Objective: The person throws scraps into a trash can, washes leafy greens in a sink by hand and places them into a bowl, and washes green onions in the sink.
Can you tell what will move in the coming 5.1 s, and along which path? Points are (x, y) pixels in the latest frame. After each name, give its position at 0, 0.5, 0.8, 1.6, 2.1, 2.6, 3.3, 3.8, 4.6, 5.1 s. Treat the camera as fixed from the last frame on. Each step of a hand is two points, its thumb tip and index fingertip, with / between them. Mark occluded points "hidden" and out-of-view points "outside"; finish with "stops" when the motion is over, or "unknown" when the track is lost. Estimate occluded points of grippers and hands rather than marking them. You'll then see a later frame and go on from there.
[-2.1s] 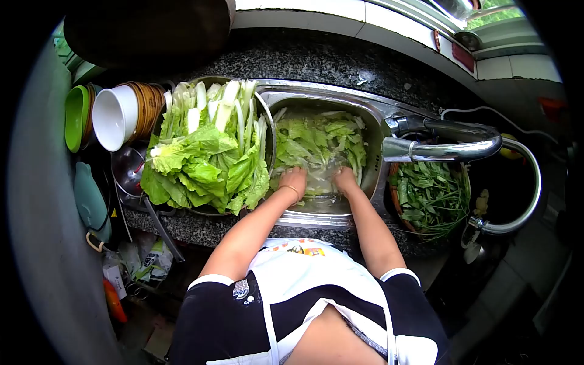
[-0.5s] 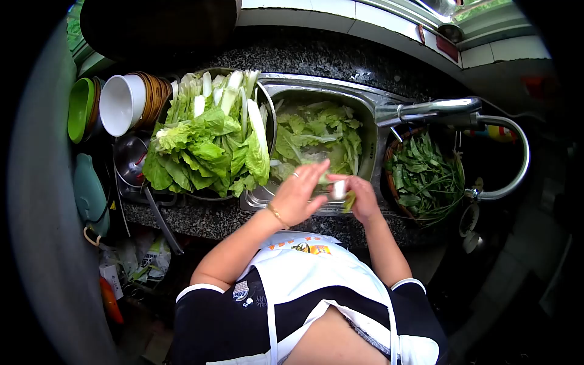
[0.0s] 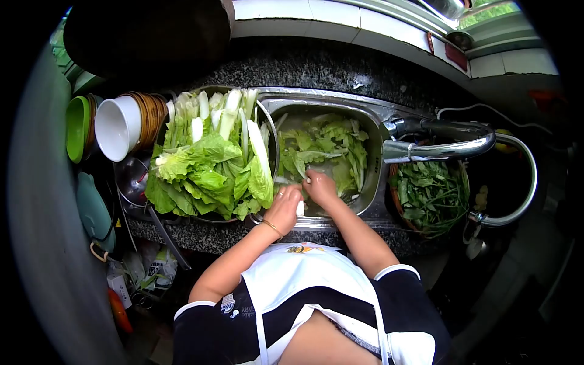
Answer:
small bunch of white cabbage stalks: (299, 207) (307, 204) (309, 175) (307, 200) (305, 206) (302, 179) (301, 165) (303, 170) (307, 178) (333, 179)
left hand: (296, 205)/(299, 199) (304, 201)/(310, 197) (302, 177)/(305, 172) (305, 203)/(310, 192) (303, 208)/(309, 200) (308, 194)/(298, 189) (303, 170)/(307, 167) (294, 165)/(290, 166) (315, 191)/(308, 189) (324, 188)/(329, 181)
right hand: (306, 183)/(308, 178) (318, 202)/(319, 197) (321, 178)/(324, 176) (352, 173)/(356, 175) (336, 199)/(342, 195) (315, 185)/(319, 177) (312, 188)/(311, 188) (332, 185)/(331, 187) (349, 182)/(351, 182) (338, 200)/(336, 188)

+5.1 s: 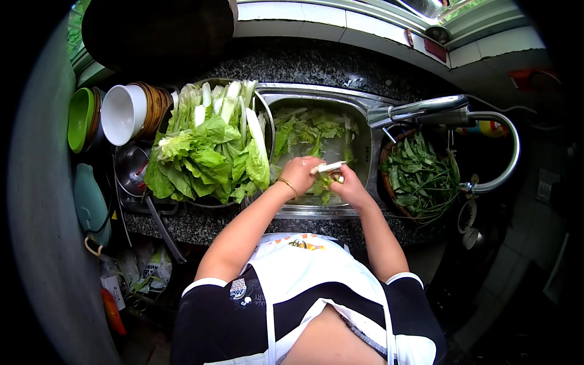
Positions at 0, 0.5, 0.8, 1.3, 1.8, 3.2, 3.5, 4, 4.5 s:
small bunch of white cabbage stalks: (326, 168) (325, 171) (322, 177) (233, 143) hidden (253, 136) stops
handful of torn green leaves: (313, 132) (313, 132) (313, 132) (313, 132) (313, 132) (314, 127) (315, 126) (317, 151) (317, 167)
left hand: (317, 171)/(322, 163) (319, 178)/(314, 176) (315, 186)/(309, 184) (234, 153)/(224, 140) (272, 129)/(262, 102) (305, 147)/(305, 140) (302, 113)/(285, 114) (313, 148)/(306, 142) (281, 153)/(271, 153)
right hand: (331, 184)/(329, 172) (345, 168)/(344, 162) (340, 163)/(334, 159) (348, 162)/(344, 158) (346, 166)/(341, 161) (338, 137)/(338, 131) (335, 117)/(335, 117) (328, 151)/(327, 141) (342, 147)/(347, 146)

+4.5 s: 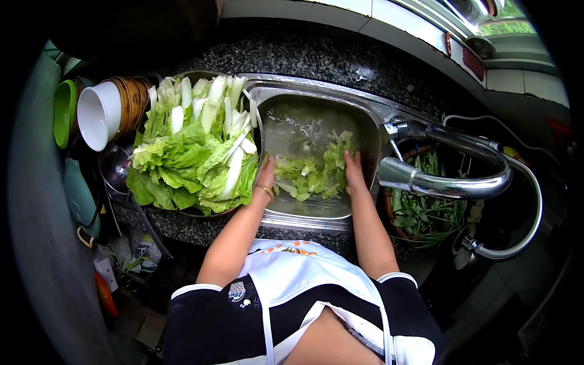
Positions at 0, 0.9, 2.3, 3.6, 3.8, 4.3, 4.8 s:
handful of torn green leaves: (314, 173) (329, 174) (163, 149) (190, 145) stops
small green leaf scraps: hidden hidden hidden (262, 272) (287, 235) (315, 191) (306, 170)
left hand: (275, 156)/(265, 151) (322, 203)/(326, 176) (166, 191)/(143, 177) (170, 245)/(134, 218) (248, 231)/(245, 183) (277, 207)/(279, 199) (280, 206)/(282, 199)
right hand: (345, 153)/(352, 149) (314, 190)/(327, 166) (159, 169)/(160, 124) (219, 189)/(208, 181) (268, 213)/(269, 206) (323, 191)/(321, 180) (305, 176)/(310, 164)

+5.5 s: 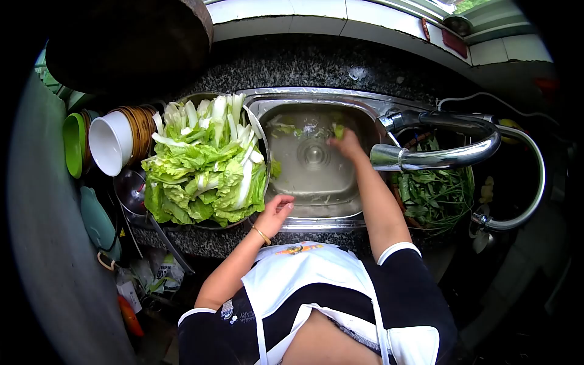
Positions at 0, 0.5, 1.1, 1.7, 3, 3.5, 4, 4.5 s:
small green leaf scraps: (338, 132) (283, 130) (275, 167) (323, 169) hidden hidden hidden hidden
left hand: (293, 206)/(294, 200) (293, 208)/(294, 202) (294, 209)/(296, 203) (291, 215)/(291, 208) (288, 216)/(287, 209) (288, 216)/(288, 208) (288, 239)/(287, 229) (284, 255)/(281, 246)
right hand: (331, 142)/(340, 131) (291, 132)/(284, 119) (270, 181)/(266, 167) (322, 177)/(318, 167) (306, 126)/(302, 119) (276, 181)/(271, 169) (206, 211)/(191, 202) (314, 204)/(315, 195)

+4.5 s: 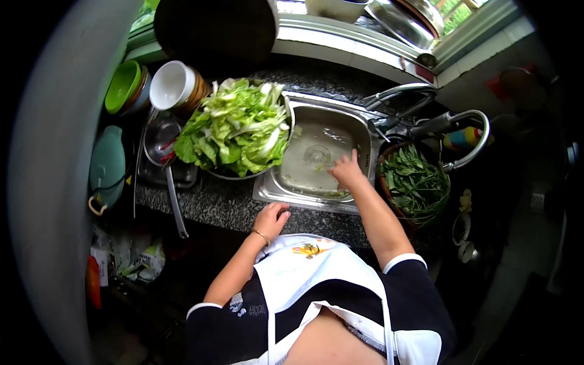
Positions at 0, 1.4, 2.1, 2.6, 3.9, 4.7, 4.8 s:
bunch of green onions: (436, 201) (428, 205) (403, 178) (328, 181) (324, 174) (319, 164) (318, 167)
left hand: (288, 214)/(286, 207) (320, 185)/(319, 175) (323, 172)/(323, 163) (312, 187)/(310, 181) (316, 151)/(315, 152) (317, 161)/(315, 162) (313, 163)/(308, 161)
right hand: (322, 161)/(323, 158) (441, 169)/(452, 169) (415, 177)/(422, 173) (329, 160)/(330, 157) (332, 152)/(333, 152) (329, 142)/(328, 141) (326, 145)/(327, 144)

